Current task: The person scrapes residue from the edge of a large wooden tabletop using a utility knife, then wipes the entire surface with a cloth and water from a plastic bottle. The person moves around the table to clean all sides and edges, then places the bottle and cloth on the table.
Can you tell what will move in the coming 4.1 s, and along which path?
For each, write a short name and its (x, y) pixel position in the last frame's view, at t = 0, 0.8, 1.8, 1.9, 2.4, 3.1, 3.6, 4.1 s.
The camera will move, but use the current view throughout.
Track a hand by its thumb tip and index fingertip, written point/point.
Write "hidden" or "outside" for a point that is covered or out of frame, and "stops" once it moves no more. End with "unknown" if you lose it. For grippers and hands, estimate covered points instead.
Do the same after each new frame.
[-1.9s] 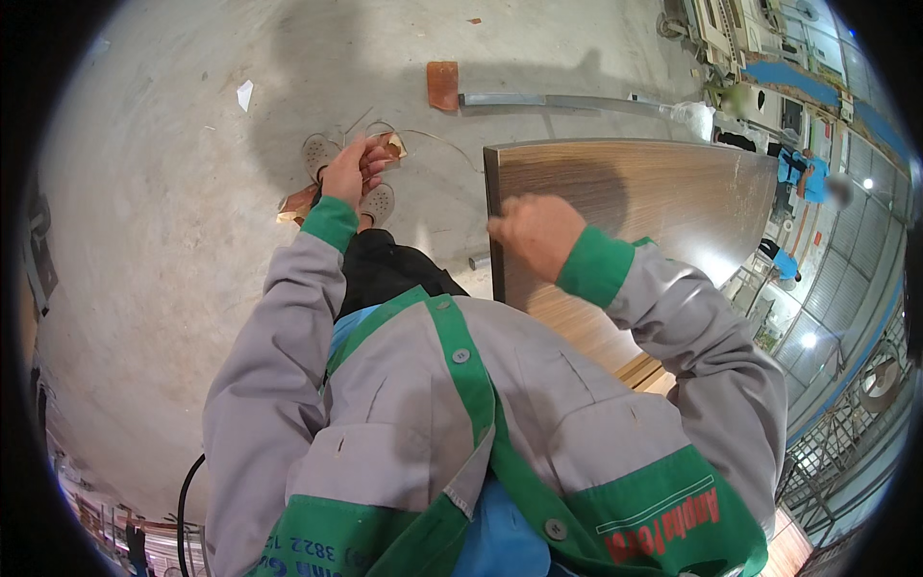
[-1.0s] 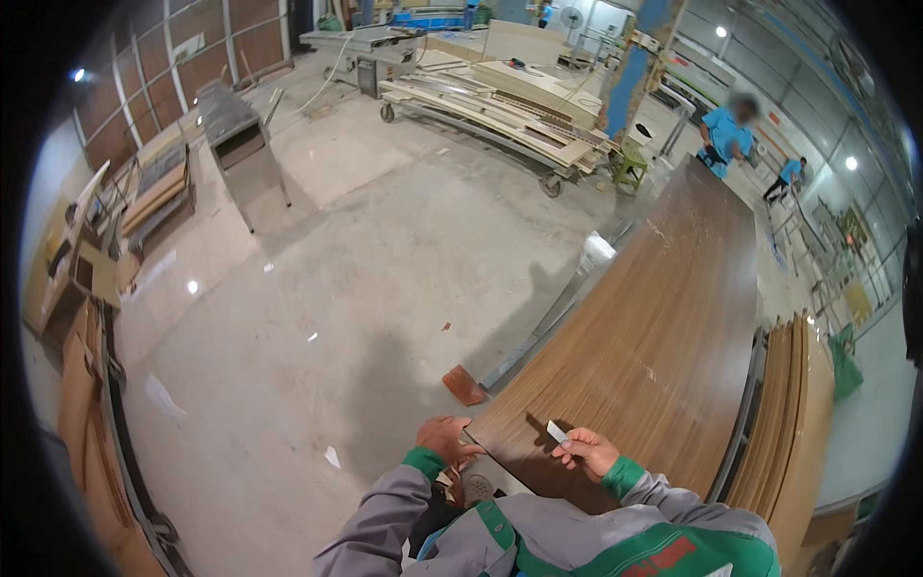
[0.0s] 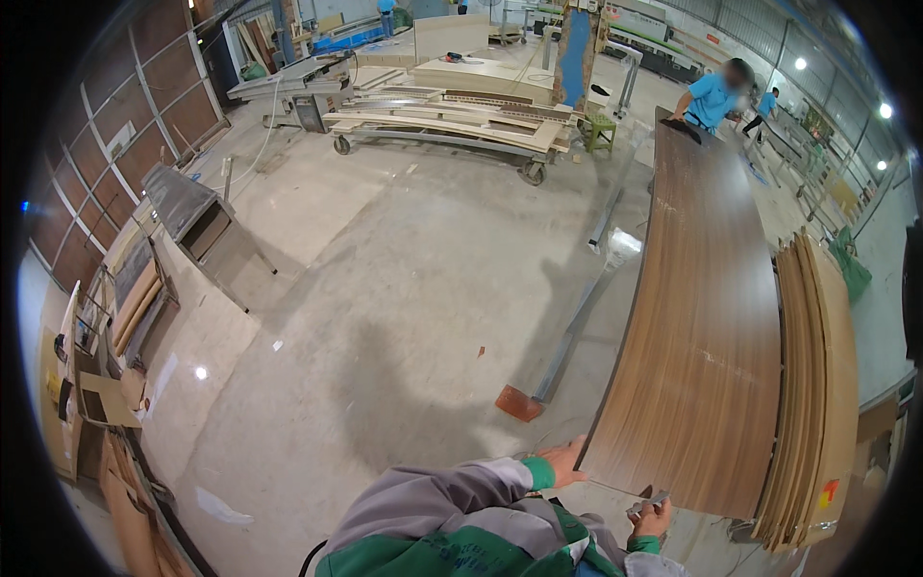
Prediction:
flat metal knife blade: (656, 499) (623, 535) (522, 475) (506, 464) (559, 544) (548, 547) (540, 550) (516, 541)
left hand: (586, 477)/(581, 446) (574, 458)/(590, 447) (607, 426)/(632, 402) (610, 429)/(634, 405) (534, 522)/(558, 496) (433, 429)/(431, 420) (545, 454)/(544, 456) (560, 482)/(563, 475)
right hand: (646, 504)/(660, 490) (614, 533)/(630, 524) (566, 476)/(583, 460) (497, 479)/(512, 467) (543, 544)/(554, 539) (570, 503)/(575, 506) (553, 557)/(551, 556) (504, 548)/(513, 545)

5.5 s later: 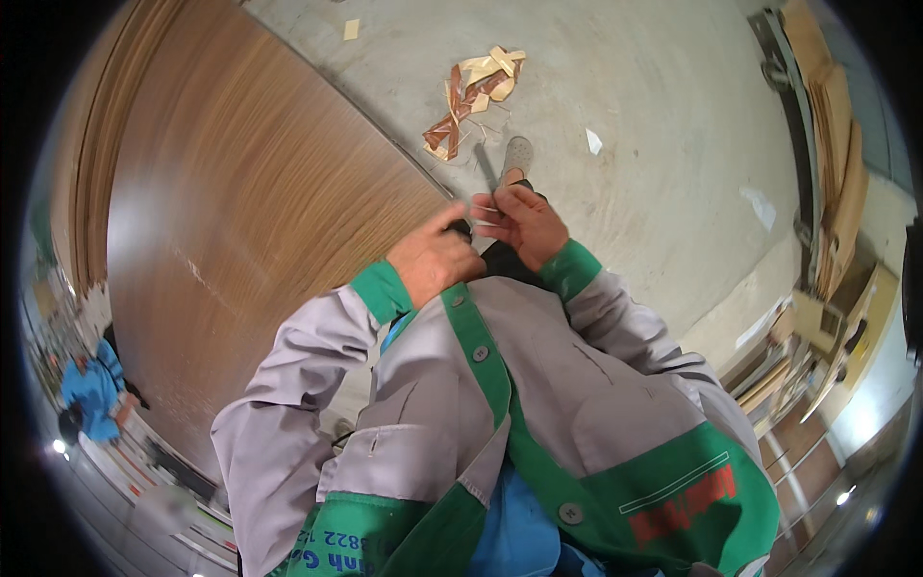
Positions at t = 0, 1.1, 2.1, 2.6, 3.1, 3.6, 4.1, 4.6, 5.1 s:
flat metal knife blade: (486, 169) (437, 160) (438, 161) (443, 185) (485, 183) (477, 150) (469, 175) (441, 195) (510, 148)
left hand: (468, 275)/(472, 256) (452, 155)/(409, 152) (451, 160)/(409, 159) (461, 174)/(431, 166) (424, 162)/(422, 146) (385, 275)/(348, 239) (414, 205)/(385, 172) (414, 204)/(378, 175) (432, 179)/(363, 163)
right hand: (502, 186)/(489, 194) (442, 178)/(438, 189) (444, 180)/(438, 189) (447, 191)/(437, 198) (473, 210)/(480, 186) (481, 175)/(476, 166) (453, 197)/(452, 188) (444, 212)/(447, 212) (509, 174)/(501, 168)

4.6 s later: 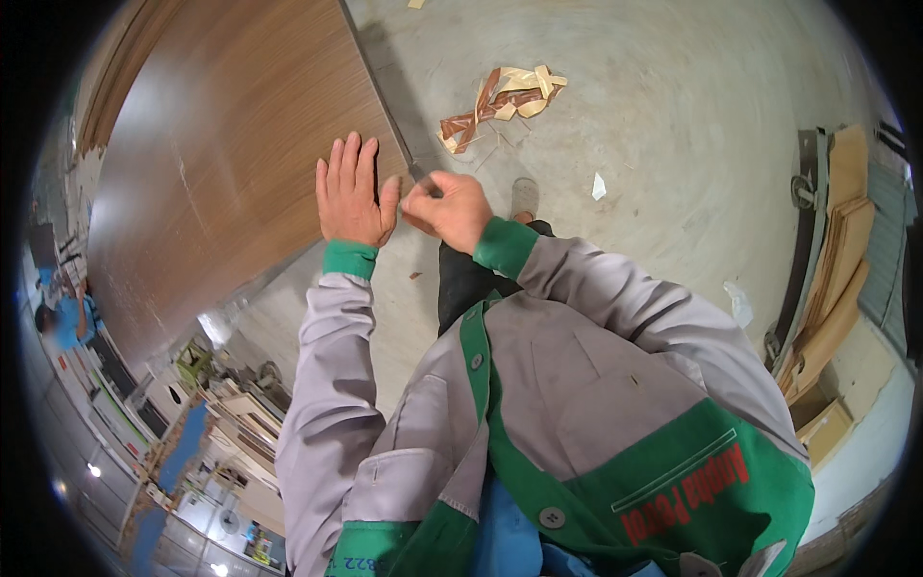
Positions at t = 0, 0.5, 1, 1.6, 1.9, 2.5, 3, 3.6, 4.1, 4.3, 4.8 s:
flat metal knife blade: (421, 177) (506, 159) (435, 149) (525, 124) hidden hidden hidden hidden hidden hidden hidden
left hand: (392, 177)/(371, 138) (419, 160)/(363, 123) (413, 200)/(371, 130) (421, 172)/(358, 121) (408, 264)/(398, 246) (486, 394)/(485, 384) (472, 377)/(472, 369) (598, 358)/(595, 354) (624, 326)/(618, 324) (623, 321)/(617, 320) (411, 315)/(376, 320)
right hand: (417, 194)/(421, 195) (495, 182)/(491, 175) (457, 167)/(433, 140) (527, 136)/(521, 124) unknown

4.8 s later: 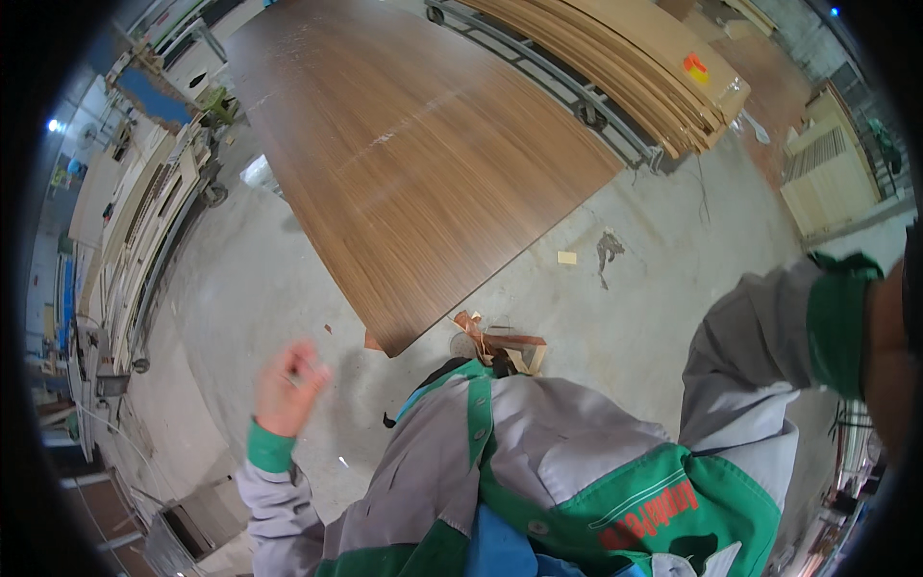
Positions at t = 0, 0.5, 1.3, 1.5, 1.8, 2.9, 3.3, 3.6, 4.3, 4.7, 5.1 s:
flat metal knife blade: hidden (725, 199) (600, 223) (594, 183) (578, 176) (585, 215) (667, 278) (684, 224) (642, 124) (461, 112) (461, 112)
left hand: (324, 392)/(313, 370) (497, 169)/(504, 98) (608, 155)/(591, 165) (603, 136)/(587, 150) (604, 154)/(594, 157) (586, 151)/(570, 124) (450, 156)/(415, 143) (545, 144)/(512, 120) (581, 147)/(544, 137) (584, 156)/(543, 150) (500, 91)/(477, 82)

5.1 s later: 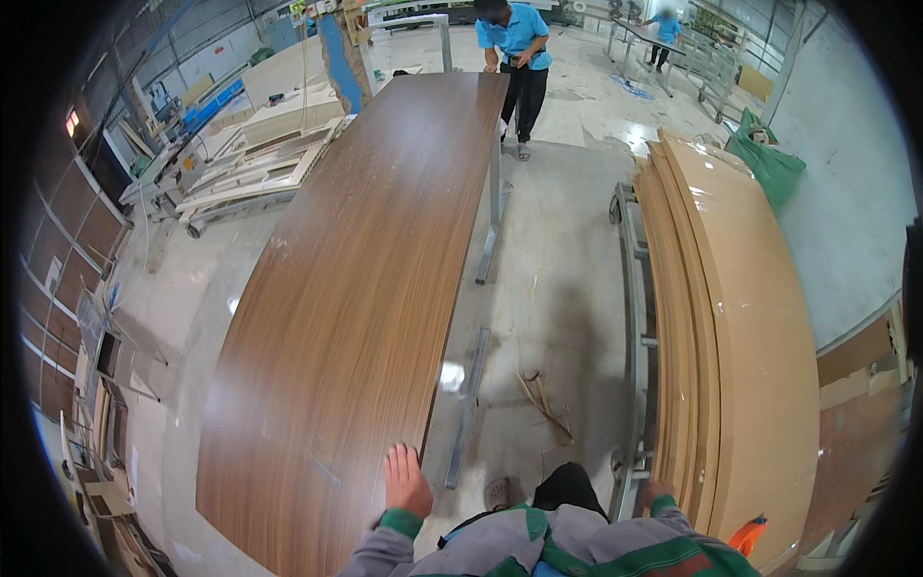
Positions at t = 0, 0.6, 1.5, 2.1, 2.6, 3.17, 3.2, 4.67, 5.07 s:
black cloth: hidden hidden hidden (400, 72) (400, 72) (400, 72) (400, 72) (433, 63) (428, 53)
left hand: (416, 479)/(401, 453) (448, 260)/(423, 253) (510, 119)/(486, 107) (522, 118)/(506, 115) (535, 98)/(527, 105) (498, 95)/(499, 103) (495, 94)/(496, 102) (392, 65)/(383, 68) (400, 61)/(393, 66)
right hand: (636, 481)/(634, 485) (634, 276)/(635, 282) (637, 167)/(636, 170) (585, 84)/(586, 87) (593, 105)/(596, 108) (470, 53)/(472, 56) (466, 54)/(466, 57) (441, 64)/(441, 66) (430, 56)/(432, 59)

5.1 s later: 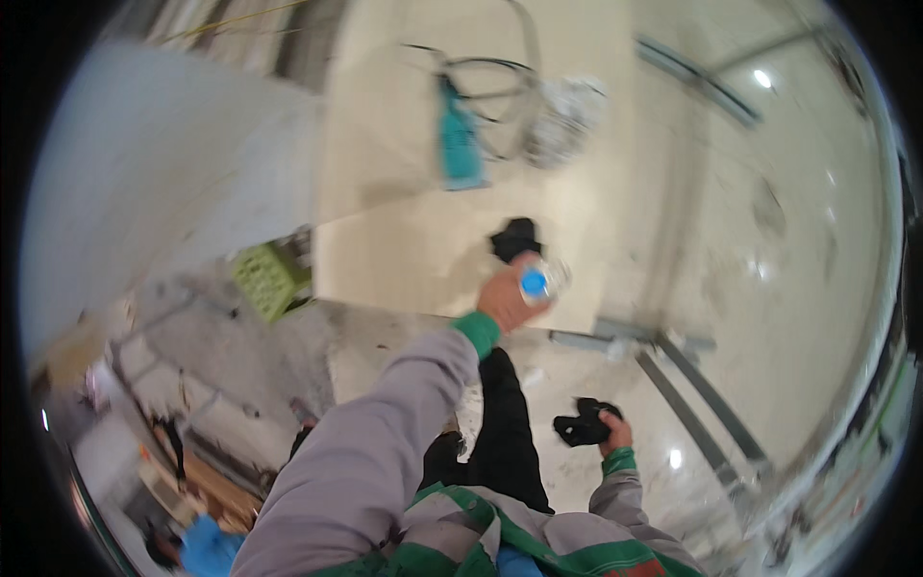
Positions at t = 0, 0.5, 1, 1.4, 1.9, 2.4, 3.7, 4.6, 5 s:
black cloth: (586, 423) (501, 396) (277, 327) (132, 376) (140, 415) (142, 417) (148, 453) (124, 387) (109, 377)
clear plastic bottle with blue cap: (541, 281) (288, 492) (234, 509) (196, 498) (157, 459) (135, 447) (128, 437) (129, 434) (116, 418)
left hand: (549, 301)/(531, 257) (332, 479)/(303, 451) (255, 493)/(247, 482) (207, 480)/(206, 479) (163, 449)/(170, 456) (133, 437)/(147, 447) (125, 431)/(138, 433) (129, 434)/(141, 443) (118, 415)/(128, 427)
right hand: (602, 412)/(597, 405) (509, 408)/(526, 388) (264, 324)/(262, 319) (128, 371)/(123, 365) (149, 418)/(150, 412) (144, 414)/(146, 410) (155, 447)/(158, 446) (123, 380)/(126, 380) (106, 366)/(107, 367)

